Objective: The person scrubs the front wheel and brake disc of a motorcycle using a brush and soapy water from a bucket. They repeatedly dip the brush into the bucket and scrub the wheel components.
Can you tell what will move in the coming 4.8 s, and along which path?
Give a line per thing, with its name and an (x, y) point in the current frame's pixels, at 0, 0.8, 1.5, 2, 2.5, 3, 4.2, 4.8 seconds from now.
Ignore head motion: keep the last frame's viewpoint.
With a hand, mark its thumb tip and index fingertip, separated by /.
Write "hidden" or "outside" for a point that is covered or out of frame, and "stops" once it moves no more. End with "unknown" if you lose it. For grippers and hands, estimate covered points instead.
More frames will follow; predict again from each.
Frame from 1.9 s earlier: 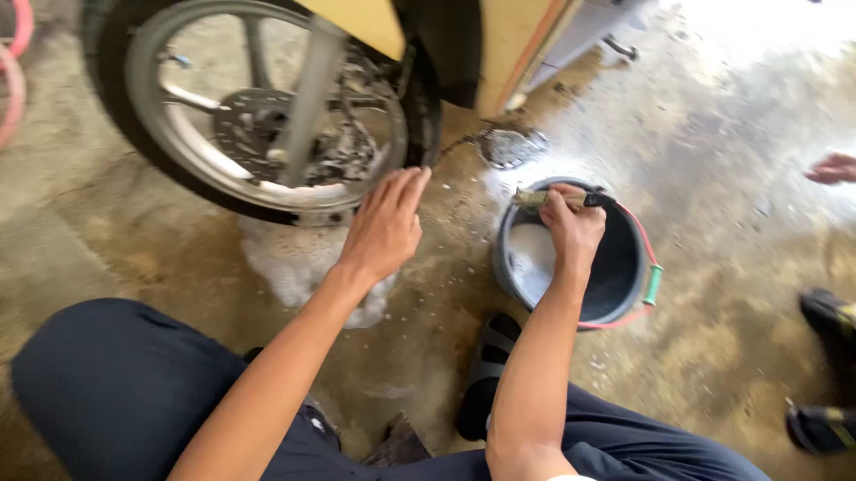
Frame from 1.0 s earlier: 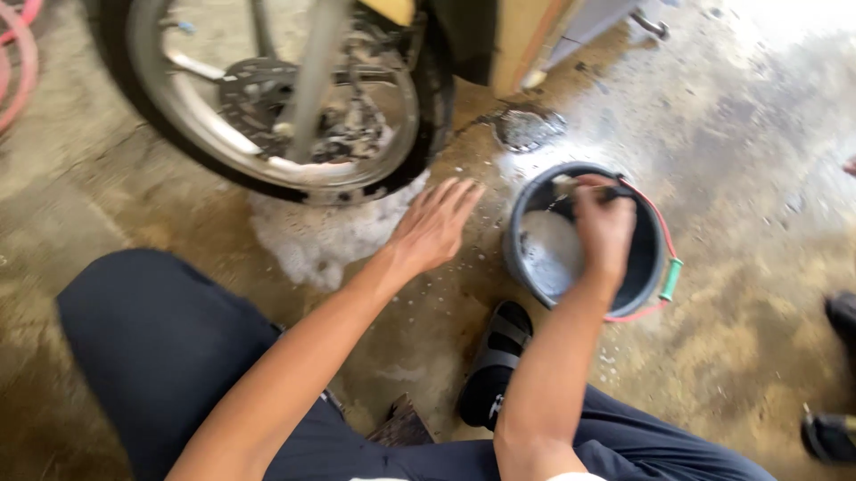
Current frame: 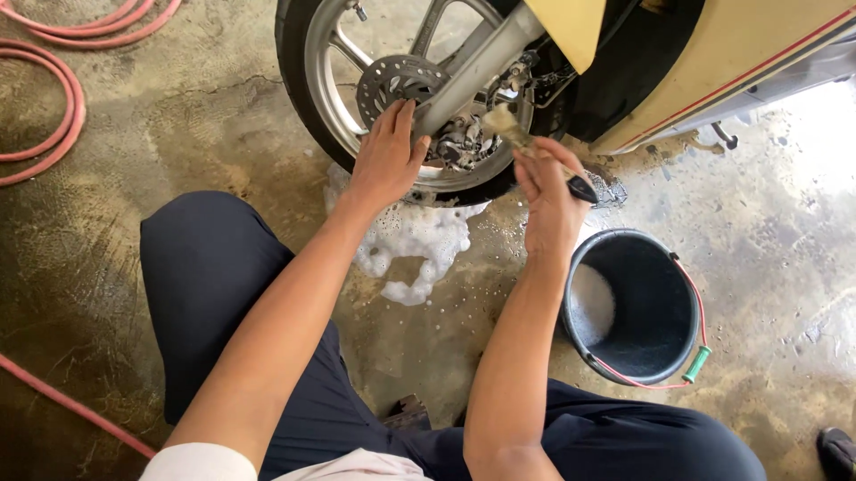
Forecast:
paintbrush with black-tipped wooden handle: (538, 154) (528, 130) (511, 124) (535, 128) (522, 133) (520, 128) (525, 131) (535, 132)
left hand: (425, 133)/(411, 99) (428, 170)/(426, 105) (426, 176)/(429, 110) (422, 169)/(426, 106) (418, 170)/(417, 109) (419, 172)/(416, 111) (412, 172)/(413, 112) (409, 168)/(412, 112)
right hand: (539, 153)/(541, 140) (522, 133)/(525, 108) (496, 121)/(505, 96) (528, 133)/(523, 107) (508, 140)/(505, 121) (512, 136)/(500, 119) (514, 137)/(503, 119) (529, 137)/(520, 121)

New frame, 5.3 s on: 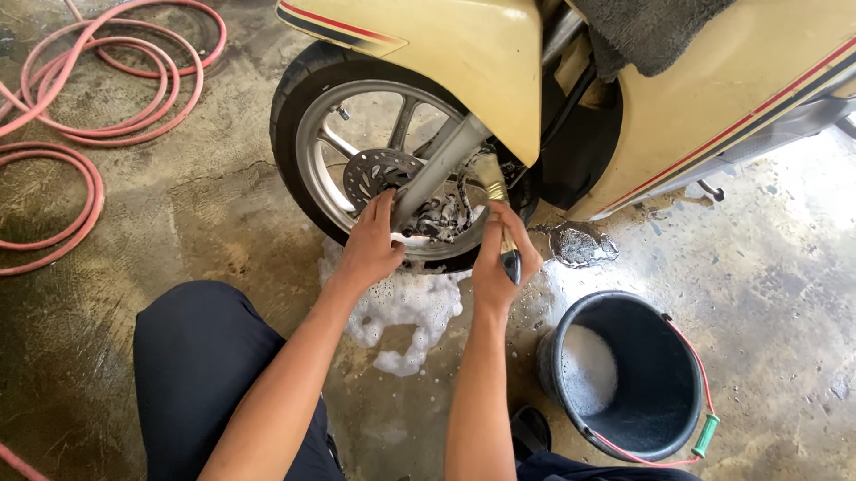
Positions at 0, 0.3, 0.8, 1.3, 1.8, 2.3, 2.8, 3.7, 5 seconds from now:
paintbrush with black-tipped wooden handle: (502, 214) (503, 214) (503, 207) (506, 208) (505, 202) (494, 193) (495, 189) (499, 199) (507, 205)
right hand: (494, 219)/(486, 204) (493, 216)/(490, 195) (497, 212)/(492, 192) (501, 208)/(497, 177) (499, 196)/(491, 161) (486, 189)/(472, 166) (490, 196)/(479, 173) (493, 194)/(479, 175) (501, 210)/(493, 188)

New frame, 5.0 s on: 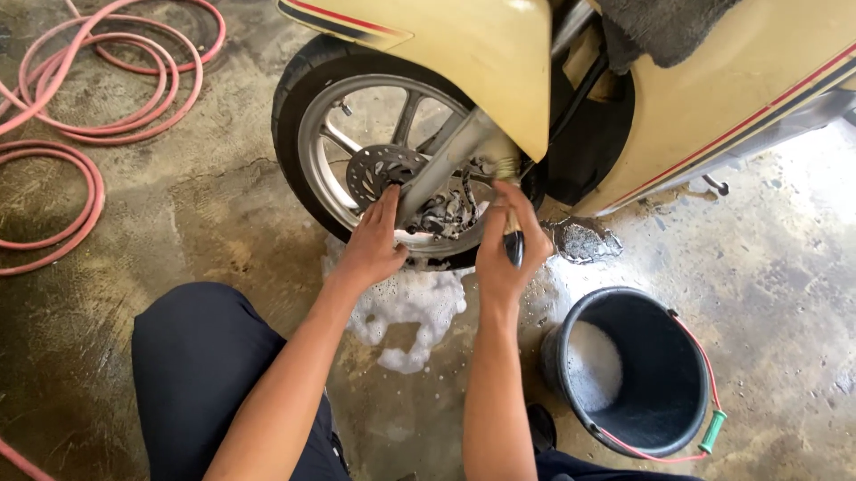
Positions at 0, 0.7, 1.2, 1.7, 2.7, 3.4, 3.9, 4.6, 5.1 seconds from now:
paintbrush with black-tipped wooden handle: (508, 198) (508, 200) (505, 193) (504, 189) (477, 178) (494, 190) (490, 201) (497, 194) (495, 190)
right hand: (502, 203)/(494, 181) (504, 209)/(492, 187) (496, 190)/(486, 170) (493, 182)/(480, 163) (469, 180)/(458, 155) (490, 190)/(478, 179) (482, 192)/(472, 175) (490, 195)/(479, 178) (483, 190)/(477, 169)

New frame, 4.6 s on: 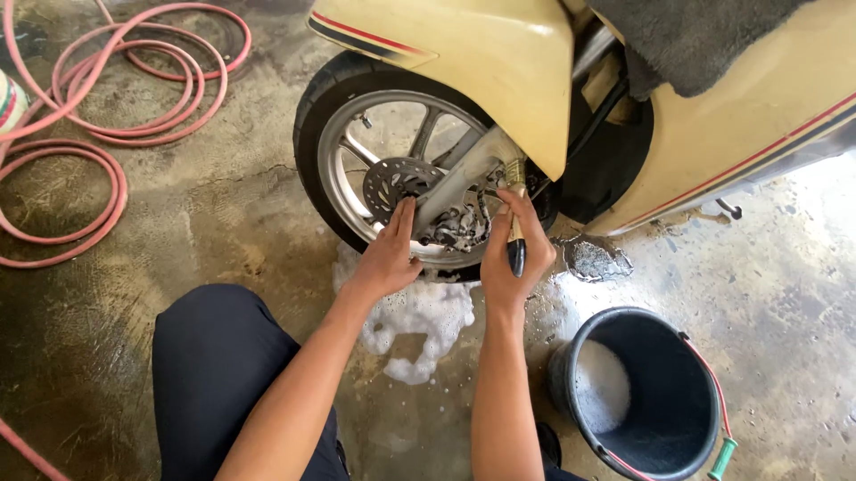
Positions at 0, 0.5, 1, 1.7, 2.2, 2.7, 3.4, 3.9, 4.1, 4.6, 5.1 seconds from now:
right hand: (510, 210)/(500, 193) (502, 205)/(497, 184) (500, 204)/(489, 187) (493, 210)/(481, 196) (509, 222)/(497, 207) (515, 216)/(503, 200) (521, 209)/(517, 185) (513, 204)/(502, 186) (522, 203)/(511, 181) (509, 209)/(495, 192) (509, 200)/(500, 175)

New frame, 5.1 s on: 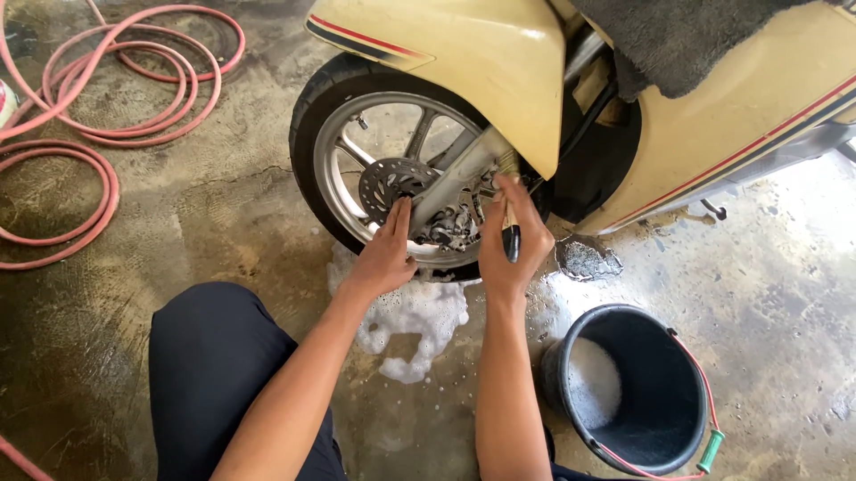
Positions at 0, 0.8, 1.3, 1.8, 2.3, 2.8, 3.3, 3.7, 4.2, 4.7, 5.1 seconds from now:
paintbrush with black-tipped wooden handle: (510, 200) (505, 197) (511, 202) (509, 210) (513, 219) (512, 220) (506, 222) (508, 225) (507, 225) (499, 225) (516, 238)
right hand: (504, 197)/(495, 173) (494, 195)/(487, 167) (503, 202)/(496, 176) (502, 214)/(490, 194) (506, 223)/(496, 204) (509, 225)/(499, 210) (503, 224)/(493, 209) (501, 228)/(493, 212) (506, 226)/(495, 212) (497, 231)/(487, 217) (512, 251)/(505, 240)

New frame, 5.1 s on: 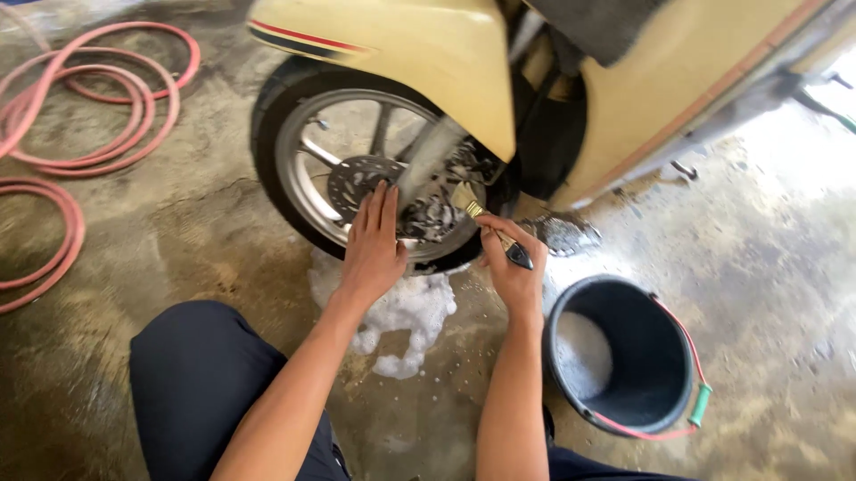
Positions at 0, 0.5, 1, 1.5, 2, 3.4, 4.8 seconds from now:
paintbrush with black-tipped wooden handle: (491, 224) (622, 316) (568, 349) (566, 349) (640, 304) (485, 227) (485, 208)
left hand: (398, 245)/(395, 188) (497, 296)/(527, 257) (506, 339)/(539, 309) (501, 338)/(535, 308) (495, 305)/(520, 260) (424, 254)/(408, 188) (414, 262)/(404, 195)
right hand: (488, 237)/(480, 227) (616, 318)/(617, 303) (568, 351)/(567, 344) (565, 348)/(566, 342) (633, 304)/(636, 290) (482, 234)/(473, 215) (480, 205)/(466, 189)

